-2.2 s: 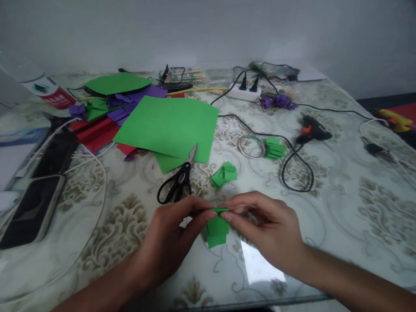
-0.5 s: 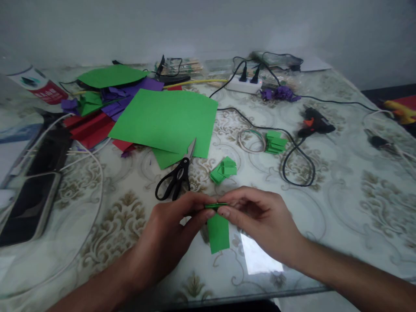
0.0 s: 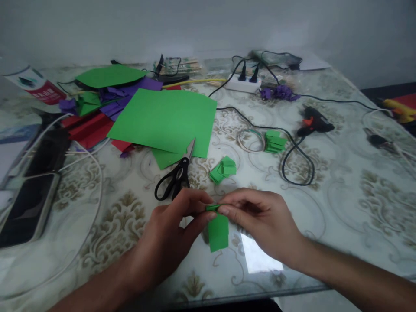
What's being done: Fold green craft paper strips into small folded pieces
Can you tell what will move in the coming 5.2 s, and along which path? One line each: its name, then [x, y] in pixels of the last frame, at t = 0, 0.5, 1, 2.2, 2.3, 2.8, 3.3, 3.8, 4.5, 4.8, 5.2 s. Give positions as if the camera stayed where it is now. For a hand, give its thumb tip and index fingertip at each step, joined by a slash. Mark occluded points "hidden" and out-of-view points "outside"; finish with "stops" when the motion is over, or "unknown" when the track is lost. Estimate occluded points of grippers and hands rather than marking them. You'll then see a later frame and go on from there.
left hand: [206, 213]/[207, 204] [205, 213]/[207, 204] [206, 216]/[205, 210] [209, 213]/[210, 201] [209, 212]/[211, 201] [212, 209]/[211, 203] [211, 209]/[213, 207] [209, 211]/[212, 216] stops
right hand: [217, 209]/[217, 209] [218, 210]/[216, 206] [219, 208]/[219, 214] [221, 207]/[219, 208] [219, 204]/[217, 207] [219, 206]/[217, 213] [225, 211]/[220, 212] [223, 213]/[220, 216] [222, 214]/[217, 218] [221, 212]/[219, 216] [220, 210]/[219, 214]

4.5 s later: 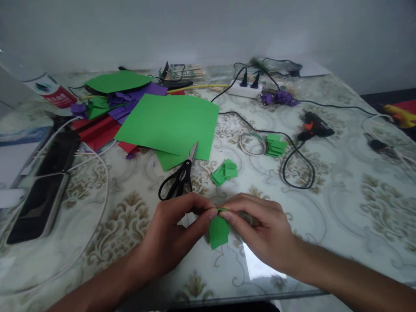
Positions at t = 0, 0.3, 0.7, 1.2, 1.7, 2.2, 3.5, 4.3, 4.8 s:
long folded green paper strip: [218, 229] [219, 225] [218, 227] [219, 224] [218, 221] [215, 221] [212, 219] [210, 211] [212, 211]
left hand: [213, 211]/[214, 215] [211, 209]/[213, 215] [212, 211]/[214, 215] [209, 209]/[209, 213] [207, 211]/[212, 212] [205, 203]/[208, 207] [208, 207]/[214, 209] [204, 203]/[212, 202] [206, 202]/[210, 200]
right hand: [224, 213]/[219, 218] [223, 212]/[221, 216] [222, 210]/[221, 214] [223, 207]/[223, 214] [223, 205]/[223, 212] [222, 207]/[222, 207] [222, 203]/[220, 202] [220, 205]/[217, 201] [221, 205]/[217, 201]

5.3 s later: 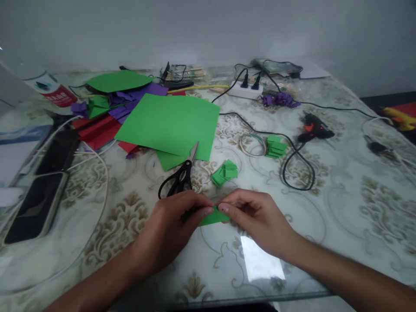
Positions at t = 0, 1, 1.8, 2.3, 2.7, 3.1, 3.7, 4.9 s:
long folded green paper strip: [214, 216] [214, 202] [208, 204] [203, 199] [203, 199] [207, 189] [210, 190] [207, 212]
left hand: [208, 209]/[214, 213] [205, 203]/[209, 206] [207, 206]/[208, 198] [194, 196]/[200, 190] [192, 189]/[189, 181] [204, 203]/[194, 181] [206, 202]/[199, 177] [197, 199]/[205, 195]
right hand: [218, 207]/[217, 212] [219, 200]/[216, 195] [222, 199]/[218, 189] [221, 199]/[219, 187] [218, 205]/[215, 194] [216, 212]/[222, 194] [217, 208]/[220, 206] [215, 226]/[216, 198]

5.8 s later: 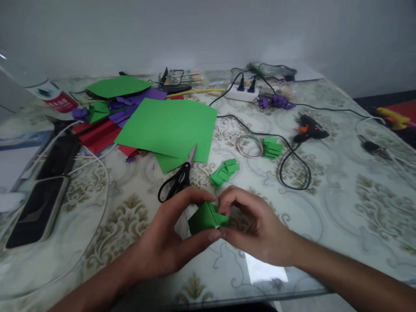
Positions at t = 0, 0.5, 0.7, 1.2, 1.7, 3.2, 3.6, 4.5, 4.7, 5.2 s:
long folded green paper strip: [207, 218] [209, 213] [208, 210] [210, 209] [210, 210] [212, 212] [210, 211] [204, 213] [205, 221] [194, 211]
left hand: [215, 231]/[215, 201] [214, 222]/[218, 192] [214, 221]/[218, 191] [211, 221]/[212, 195] [211, 222]/[213, 198] [209, 222]/[214, 200] [208, 222]/[214, 201] [197, 227]/[204, 199] [190, 214]/[198, 189] [174, 214]/[179, 188]
right hand: [221, 229]/[226, 218] [215, 226]/[219, 210] [216, 218]/[219, 213] [220, 212]/[220, 208] [220, 213]/[221, 209] [220, 212]/[222, 217] [217, 218]/[223, 219] [212, 211]/[210, 217] [207, 199]/[205, 211] [194, 212]/[190, 206]

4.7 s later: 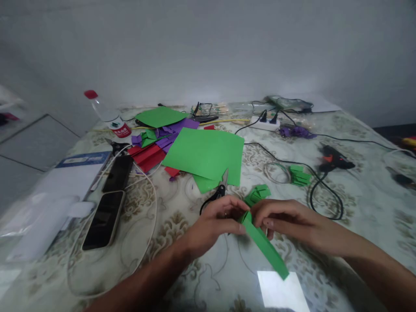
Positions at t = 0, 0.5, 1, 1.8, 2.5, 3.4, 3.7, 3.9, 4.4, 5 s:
long folded green paper strip: [261, 242] [247, 232] [243, 226] [247, 227] [247, 228] [247, 238] [247, 240] [248, 241] [248, 242] [239, 248]
left hand: [247, 234]/[248, 213] [231, 233]/[229, 210] [233, 232]/[230, 209] [234, 231]/[232, 209] [236, 227]/[238, 207] [232, 226]/[244, 211] [229, 226]/[240, 211] [230, 225]/[240, 212] [231, 226]/[241, 213] [230, 217]/[232, 216]
right hand: [263, 223]/[258, 233] [247, 233]/[239, 227] [253, 238]/[245, 222] [248, 222]/[245, 218] [244, 219]/[242, 216] [245, 221]/[244, 225] [245, 222]/[245, 225] [245, 221]/[246, 226] [244, 222]/[245, 227] [244, 219]/[241, 215]

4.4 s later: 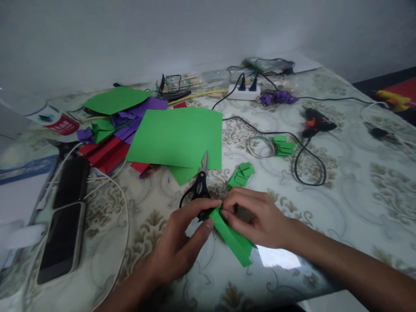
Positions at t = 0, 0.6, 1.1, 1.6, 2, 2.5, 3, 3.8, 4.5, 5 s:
long folded green paper strip: [231, 235] [220, 245] [210, 245] [213, 225] [211, 213] [210, 209] [212, 211] [209, 218] [212, 222] [211, 222]
left hand: [210, 220]/[220, 203] [208, 211]/[211, 208] [210, 210]/[212, 207] [210, 221]/[207, 201] [206, 223]/[213, 206] [204, 215]/[210, 205] [207, 213]/[211, 206] [214, 219]/[222, 206] [212, 213]/[216, 202] [210, 224]/[216, 204]
right hand: [225, 212]/[227, 217] [224, 210]/[220, 206] [218, 215]/[224, 215] [222, 200]/[225, 203] [225, 192]/[229, 195] [224, 203]/[218, 182] [224, 203]/[216, 189] [227, 206]/[223, 209] [226, 206]/[221, 196] [227, 205]/[219, 193]

